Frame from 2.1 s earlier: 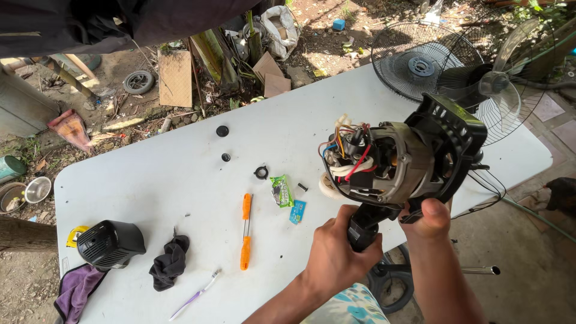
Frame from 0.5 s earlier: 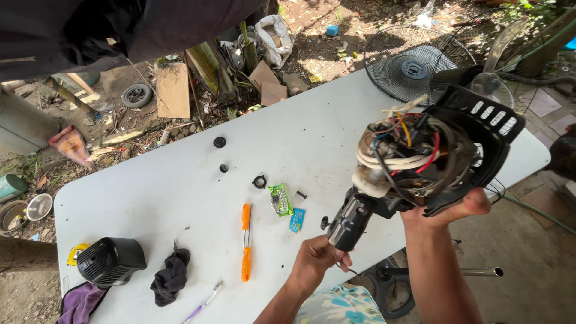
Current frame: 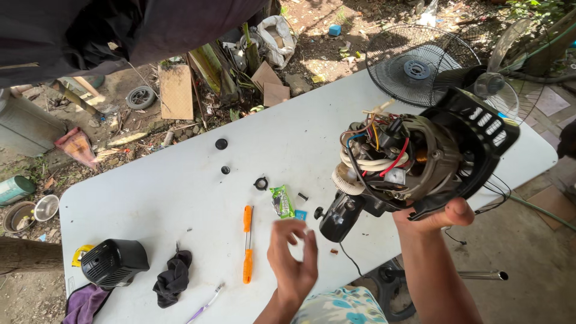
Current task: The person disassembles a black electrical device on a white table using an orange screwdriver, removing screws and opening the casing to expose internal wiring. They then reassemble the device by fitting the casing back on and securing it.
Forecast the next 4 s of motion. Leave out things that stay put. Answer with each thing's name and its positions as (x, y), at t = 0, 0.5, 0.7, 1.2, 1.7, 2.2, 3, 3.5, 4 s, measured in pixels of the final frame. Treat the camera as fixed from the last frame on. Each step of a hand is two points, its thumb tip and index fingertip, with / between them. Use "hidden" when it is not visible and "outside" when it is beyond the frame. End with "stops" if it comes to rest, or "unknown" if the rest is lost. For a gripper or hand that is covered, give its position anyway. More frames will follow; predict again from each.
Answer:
fan motor assembly with black neck: (421, 162) (401, 160) (403, 161) (424, 161) (407, 154) (376, 150) (351, 133) (366, 143) (363, 147)
left hand: (316, 233)/(308, 227) (381, 216)/(382, 211) (381, 218)/(382, 213) (350, 219)/(339, 211) (361, 229)/(342, 209) (354, 222)/(325, 204) (342, 197)/(316, 182) (338, 204)/(328, 191) (345, 209)/(323, 189)
right hand: (455, 200)/(431, 137) (437, 211)/(420, 157) (441, 214)/(415, 163) (475, 204)/(428, 131) (456, 180)/(418, 139) (400, 181)/(394, 141) (364, 156)/(371, 120) (390, 162)/(364, 138) (383, 173)/(367, 144)

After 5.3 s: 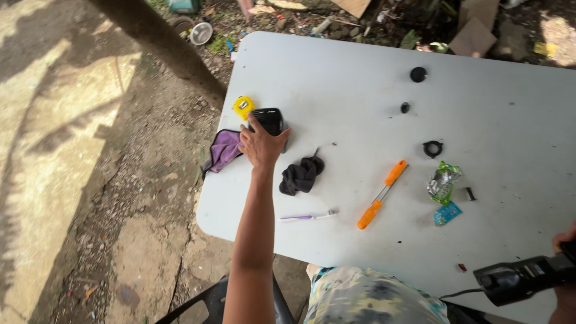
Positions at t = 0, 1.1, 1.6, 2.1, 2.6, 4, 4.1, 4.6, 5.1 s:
black vented motor casing: (267, 126) hidden hidden hidden outside outside outside outside hidden
left hand: (288, 132)/(246, 114) (519, 227)/(494, 145) outside outside outside outside outside unknown

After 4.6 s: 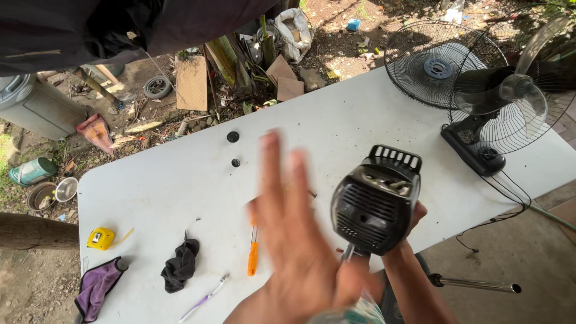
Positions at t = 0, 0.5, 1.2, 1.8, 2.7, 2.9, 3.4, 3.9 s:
fan motor assembly with black neck: (392, 164) (426, 179) (418, 182) (408, 184) (402, 161) (404, 159) (396, 169) (395, 178)
black vented motor casing: (373, 207) (398, 222) (388, 227) (374, 222) (407, 209) (410, 210) (400, 217) (404, 227)
left hand: (370, 246)/(299, 150) (391, 246)/(403, 219) (356, 251)/(371, 246) (357, 251)/(353, 243) (377, 247)/(357, 191) (380, 248)/(360, 191) (413, 278)/(370, 189) (417, 279)/(374, 200)
right hand: (419, 203)/(382, 188) (442, 227)/(389, 176) (437, 240)/(394, 175) (424, 241)/(397, 193) (417, 200)/(376, 173) (414, 197)/(378, 174) (413, 222)/(381, 194) (438, 242)/(404, 210)

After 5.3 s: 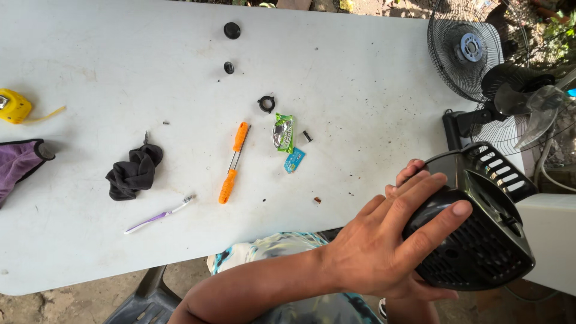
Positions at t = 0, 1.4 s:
fan motor assembly with black neck: (486, 171) (425, 197)
black vented motor casing: (468, 229) (342, 116)
left hand: (450, 298)/(454, 208) (361, 161)/(320, 88)
right hand: (451, 243)/(425, 201) (447, 221)/(402, 181)

